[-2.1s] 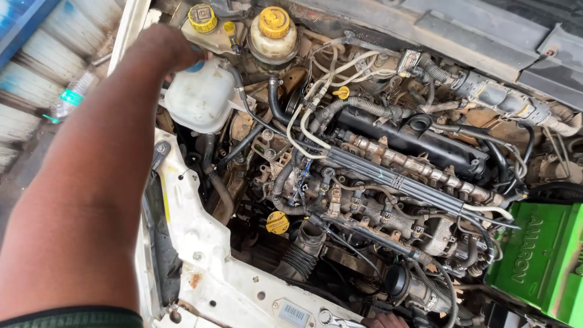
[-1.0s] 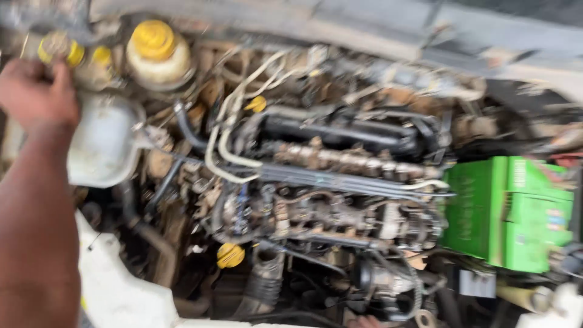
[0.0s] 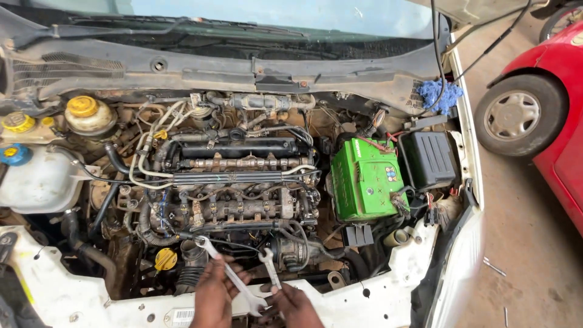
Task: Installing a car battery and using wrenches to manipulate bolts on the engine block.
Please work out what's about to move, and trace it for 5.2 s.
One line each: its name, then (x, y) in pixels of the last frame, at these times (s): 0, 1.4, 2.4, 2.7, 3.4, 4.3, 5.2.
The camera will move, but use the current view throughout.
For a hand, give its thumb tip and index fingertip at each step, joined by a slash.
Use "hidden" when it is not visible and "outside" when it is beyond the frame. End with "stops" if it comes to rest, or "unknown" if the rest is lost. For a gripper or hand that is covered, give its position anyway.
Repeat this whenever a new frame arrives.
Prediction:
smaller shiny combination wrench: (230, 273) (203, 187) (197, 171) (211, 184) (211, 182) (214, 181) (207, 180)
larger dull steel combination wrench: (273, 275) (258, 146) (258, 143) (274, 135) (281, 140) (268, 148) (270, 141)
left hand: (218, 259)/(230, 261) (198, 185)/(211, 183) (219, 174)/(217, 174) (216, 192)/(211, 188) (216, 187)/(210, 184) (219, 187)/(214, 181) (211, 184)/(203, 184)
right hand: (274, 286)/(263, 289) (258, 149)/(255, 146) (265, 157)/(261, 153) (268, 147)/(264, 144) (271, 160)/(265, 162) (262, 165)/(259, 163) (266, 148)/(264, 152)

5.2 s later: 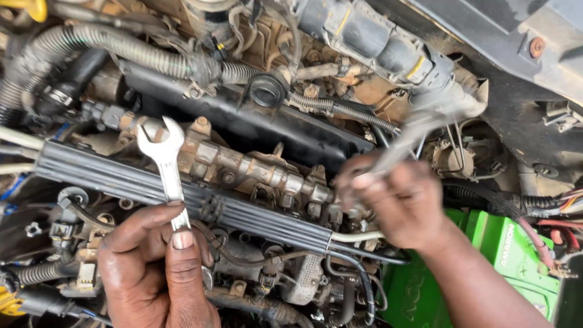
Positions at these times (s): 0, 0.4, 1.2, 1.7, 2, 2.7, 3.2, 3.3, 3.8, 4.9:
smaller shiny combination wrench: (177, 206) (176, 206) (176, 199) (187, 198) (196, 192) (197, 195) (201, 198) (200, 195) stops
larger dull steel combination wrench: (383, 164) (383, 166) (421, 139) (411, 151) (408, 149) (359, 168) (439, 164) (443, 161) (441, 179) (436, 192)
left hand: (182, 227)/(163, 213) (179, 228)/(158, 215) (182, 222)/(159, 213) (195, 222)/(173, 209) (206, 217)/(186, 203) (207, 223)/(185, 214) (208, 222)/(183, 217) (208, 221)/(183, 217) (205, 222)/(181, 208) (207, 218)/(186, 205)
right hand: (364, 180)/(350, 181) (357, 194)/(347, 199) (382, 169)/(365, 171) (369, 187)/(353, 193) (374, 174)/(359, 185) (349, 193)/(336, 190) (411, 164)/(407, 191) (422, 157)/(413, 192) (381, 215)/(388, 221) (366, 226)/(353, 235)

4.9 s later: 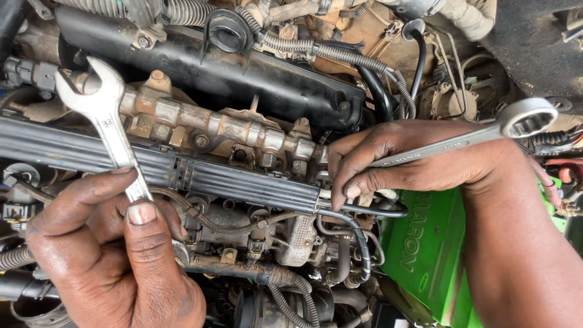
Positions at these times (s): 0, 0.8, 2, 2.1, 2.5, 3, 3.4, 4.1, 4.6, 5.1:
smaller shiny combination wrench: (128, 169) (135, 172) (136, 166) (139, 169) (162, 183) (32, 88) (210, 50) (245, 76) stops
larger dull steel combination wrench: (433, 149) (403, 80) (428, 60) (419, 62) (403, 61) (425, 36) (429, 43) (383, 72) (340, 89) (351, 75)
left hand: (137, 201)/(112, 187) (149, 205)/(124, 197) (152, 200)/(118, 197) (153, 202)/(122, 205) (168, 203)/(122, 168) (57, 102)/(30, 84) (199, 62)/(195, 43) (234, 79)/(241, 58) (239, 78)/(238, 58) (243, 80)/(237, 66)
right hand: (347, 195)/(335, 206) (353, 109)/(337, 108) (410, 59)/(384, 66) (408, 56)/(380, 63) (381, 75)/(357, 82) (395, 59)/(371, 69) (406, 57)/(370, 83) (368, 100)/(341, 119) (335, 112)/(324, 124) (329, 116)/(317, 122)

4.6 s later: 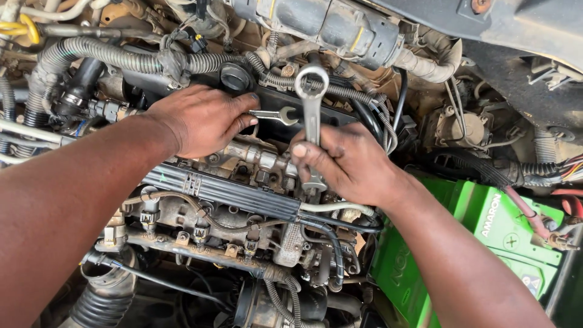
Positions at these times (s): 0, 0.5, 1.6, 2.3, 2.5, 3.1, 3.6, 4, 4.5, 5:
smaller shiny combination wrench: (255, 114) (254, 117) (255, 123) (241, 129) (196, 164) outside outside outside outside outside
larger dull steel combination wrench: (312, 132) (321, 122) (343, 110) outside outside outside outside outside outside outside
left hand: (247, 120)/(249, 104) (250, 121)/(249, 109) (249, 126)/(246, 110) (224, 129)/(229, 113) (191, 214)/(201, 208) outside outside outside outside outside
right hand: (307, 150)/(303, 157) (303, 152)/(298, 156) (325, 124)/(313, 132) outside outside outside outside outside outside outside

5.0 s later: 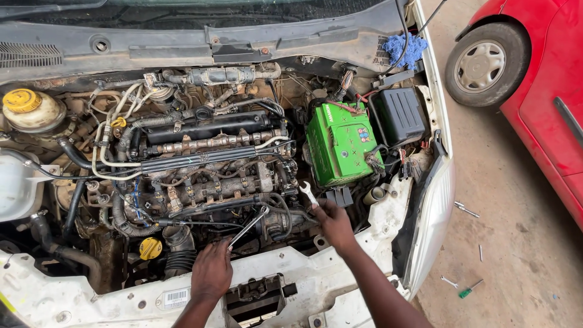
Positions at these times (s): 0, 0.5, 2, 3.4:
smaller shiny combination wrench: (315, 202) (310, 174) (303, 157) (320, 177)
right hand: (314, 206)/(312, 204) (307, 175)/(316, 179) (314, 159)/(314, 155) (318, 188)/(318, 190)

